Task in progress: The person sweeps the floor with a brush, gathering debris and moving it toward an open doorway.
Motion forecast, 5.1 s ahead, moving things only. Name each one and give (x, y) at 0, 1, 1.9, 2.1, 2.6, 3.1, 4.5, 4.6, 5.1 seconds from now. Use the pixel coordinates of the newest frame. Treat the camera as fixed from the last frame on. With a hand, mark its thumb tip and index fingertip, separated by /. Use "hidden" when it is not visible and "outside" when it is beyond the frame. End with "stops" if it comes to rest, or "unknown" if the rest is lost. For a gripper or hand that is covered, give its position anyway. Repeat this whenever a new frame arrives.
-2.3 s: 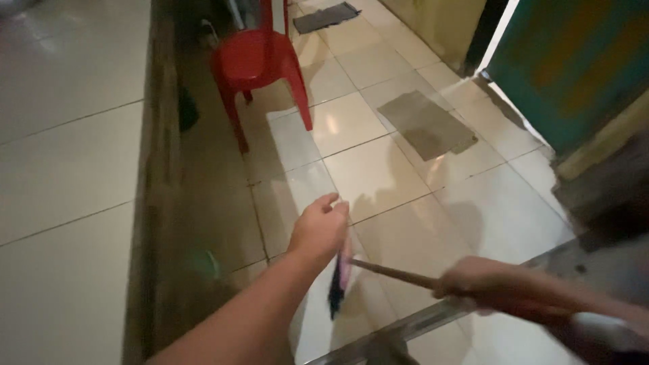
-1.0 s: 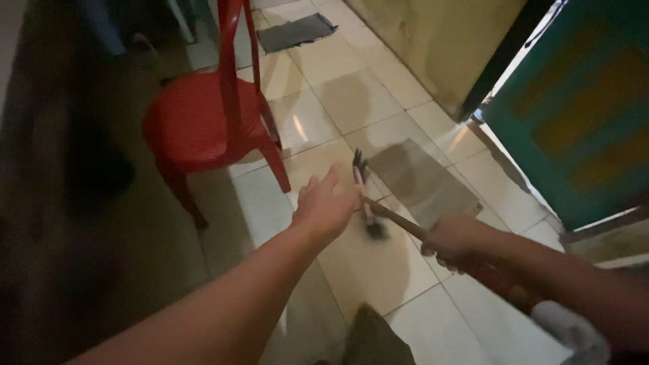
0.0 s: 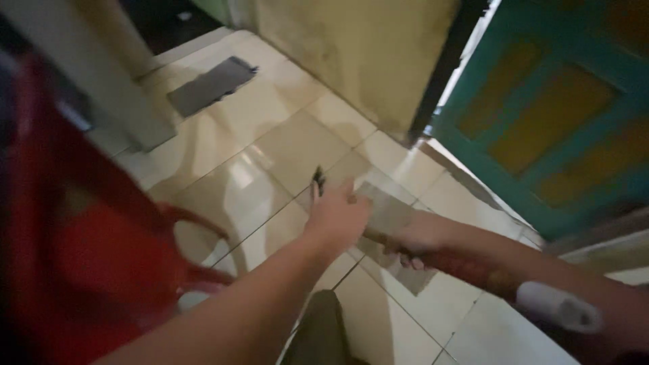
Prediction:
pink broom with black bristles and long handle: (379, 237) (488, 347) outside outside outside outside outside outside outside
left hand: (366, 200)/(352, 181) (461, 277)/(468, 246) outside/(522, 356) outside/(538, 364) outside/(555, 355) (516, 316)/(538, 302) outside outside outside
right hand: (377, 238)/(384, 251) outside outside outside outside outside outside outside outside

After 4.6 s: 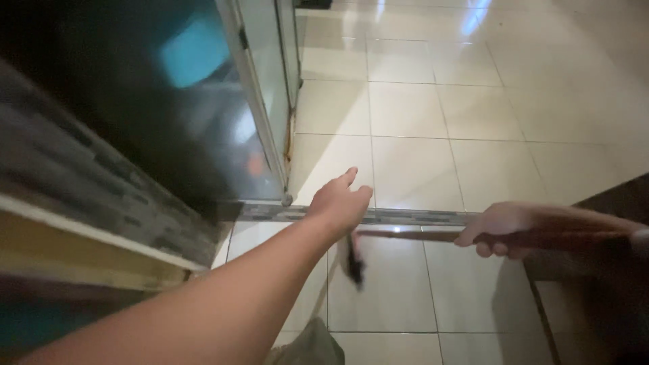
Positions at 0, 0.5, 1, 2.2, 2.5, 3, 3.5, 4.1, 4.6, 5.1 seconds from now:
pink broom with black bristles and long handle: (431, 236) (438, 179) (418, 149) (379, 46) (363, 4) outside outside outside outside outside
left hand: (366, 190)/(350, 167) (380, 134)/(366, 127) (381, 133)/(366, 130) outside/(351, 7) outside outside outside outside outside outside
right hand: (460, 243)/(471, 250) (451, 181)/(455, 188) (427, 135)/(432, 137) (389, 52)/(393, 54) (367, 10)/(366, 19) outside outside outside outside outside

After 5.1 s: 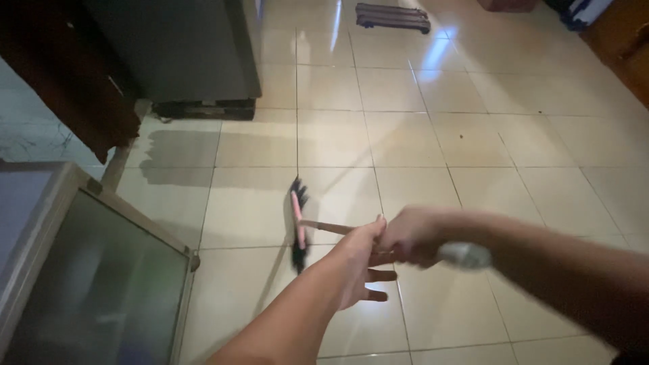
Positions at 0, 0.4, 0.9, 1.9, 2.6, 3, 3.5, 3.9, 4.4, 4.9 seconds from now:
pink broom with black bristles and long handle: (347, 230) (304, 208) (340, 179) (295, 129) (325, 98) (321, 85) (340, 53) (367, 66) (382, 52) (457, 59)
left hand: (381, 221)/(396, 243) (334, 218)/(355, 223) (343, 198)/(357, 200) (310, 148)/(319, 151) (336, 114)/(346, 115) (340, 102)/(351, 105) (360, 65)/(367, 70) (366, 85)/(371, 87) (397, 74)/(400, 76) (445, 71)/(440, 74)
right hand: (396, 259)/(402, 257) (340, 219)/(342, 229) (352, 203)/(341, 209) (313, 145)/(307, 152) (340, 113)/(336, 118) (348, 88)/(347, 87) (361, 67)/(361, 67) (372, 74)/(374, 90) (399, 59)/(392, 68) (424, 72)/(415, 71)

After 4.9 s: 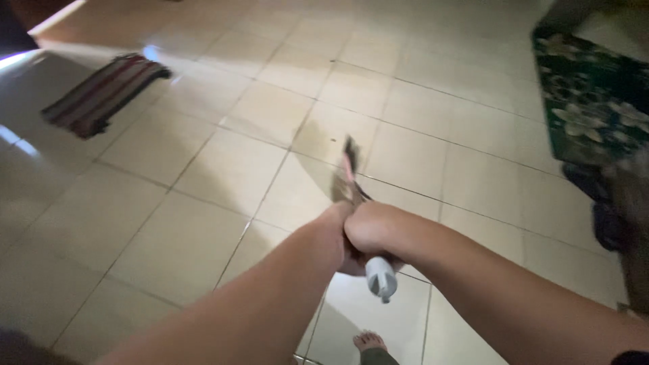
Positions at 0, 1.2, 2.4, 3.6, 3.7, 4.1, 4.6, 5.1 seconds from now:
pink broom with black bristles and long handle: (355, 196) (426, 142) (431, 77) (464, 20) (472, 30) (403, 24) outside outside
left hand: (358, 215)/(371, 227) (403, 143)/(406, 155) (344, 92)/(338, 96) (388, 24)/(383, 36) (387, 17)/(384, 29) (362, 21)/(359, 29) outside/(368, 2) outside
right hand: (347, 240)/(349, 255) (404, 164)/(404, 160) (439, 95)/(446, 94) (471, 25)/(473, 26) (477, 33)/(478, 33) (411, 28)/(415, 30) outside outside

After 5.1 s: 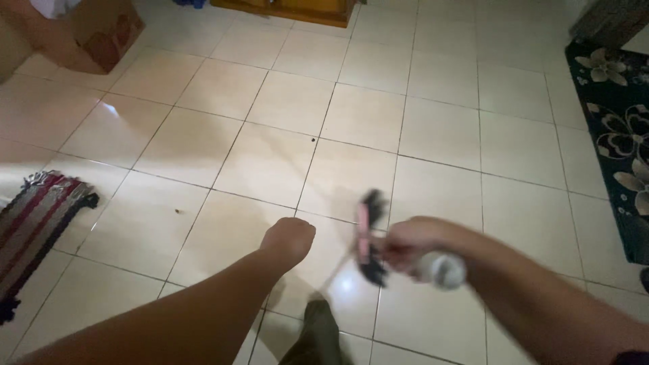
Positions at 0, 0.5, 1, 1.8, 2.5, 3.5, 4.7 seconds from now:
pink broom with black bristles and long handle: (383, 244) (377, 158) (406, 98) outside (289, 4) outside outside
left hand: (306, 232)/(304, 242) (295, 190)/(292, 201) (294, 140)/(297, 143) (304, 68)/(307, 69) (262, 41)/(262, 42) outside outside
right hand: (386, 254)/(390, 257) (391, 162)/(400, 165) (407, 95)/(411, 97) outside (301, 5)/(302, 6) outside outside

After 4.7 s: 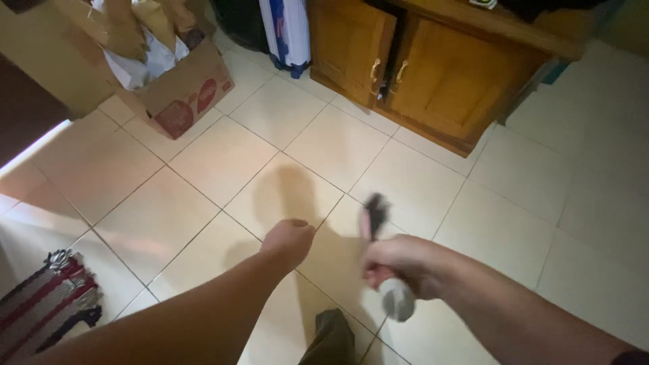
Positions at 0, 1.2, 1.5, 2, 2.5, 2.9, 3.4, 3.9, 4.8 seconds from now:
pink broom with black bristles and long handle: (373, 259) (349, 94) (368, 28) (330, 43) (272, 2) outside (261, 3) outside outside
left hand: (312, 228)/(307, 223) (304, 96)/(278, 97) (309, 77)/(282, 82) (271, 66)/(246, 71) (229, 39)/(207, 47) (237, 20)/(215, 30) outside (201, 15)/(180, 32) (118, 69)/(135, 77)
right hand: (370, 266)/(374, 267) (363, 100)/(372, 91) (384, 24)/(388, 29) (340, 46)/(344, 34) (285, 0)/outside outside (269, 5)/(273, 4) outside outside

